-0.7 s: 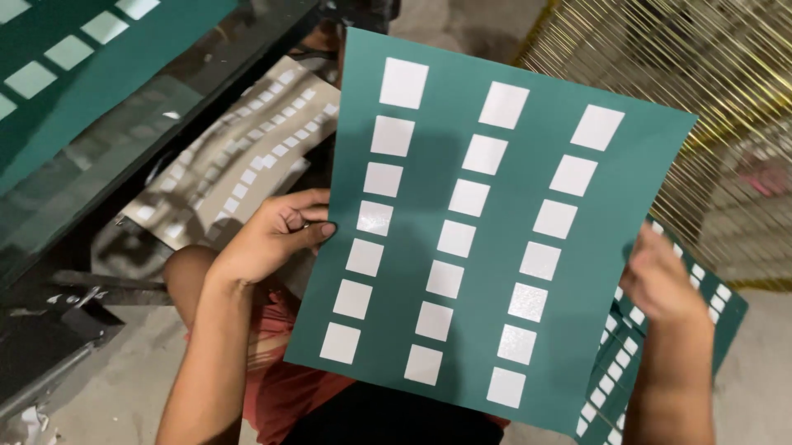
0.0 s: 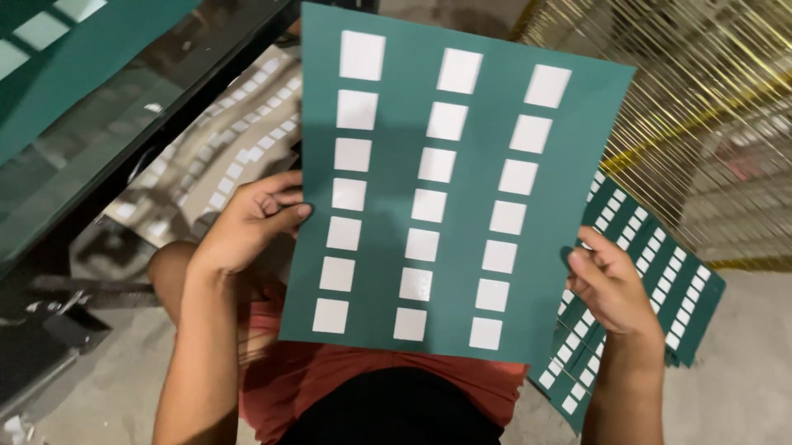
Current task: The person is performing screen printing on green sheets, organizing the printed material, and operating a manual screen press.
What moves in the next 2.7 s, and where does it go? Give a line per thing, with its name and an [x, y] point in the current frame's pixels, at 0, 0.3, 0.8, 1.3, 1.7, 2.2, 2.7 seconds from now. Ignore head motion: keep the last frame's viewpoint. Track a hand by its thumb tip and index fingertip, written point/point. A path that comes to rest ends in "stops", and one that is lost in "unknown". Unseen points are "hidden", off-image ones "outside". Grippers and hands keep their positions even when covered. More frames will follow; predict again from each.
green sheet with white squares: [436, 198] [428, 198] [453, 214] [510, 243] [466, 258] [461, 258] [461, 251]
left hand: [307, 212]/[318, 177] [305, 207]/[318, 176] [334, 202]/[341, 177] [338, 263]/[331, 251] [331, 272]/[326, 257] [327, 277]/[323, 264] [322, 281]/[316, 269]
right hand: [577, 252]/[562, 230] [559, 255]/[544, 241] [545, 266]/[540, 264] [549, 295]/[552, 296] [507, 300]/[507, 298] [500, 300]/[503, 301] [500, 295]/[503, 294]

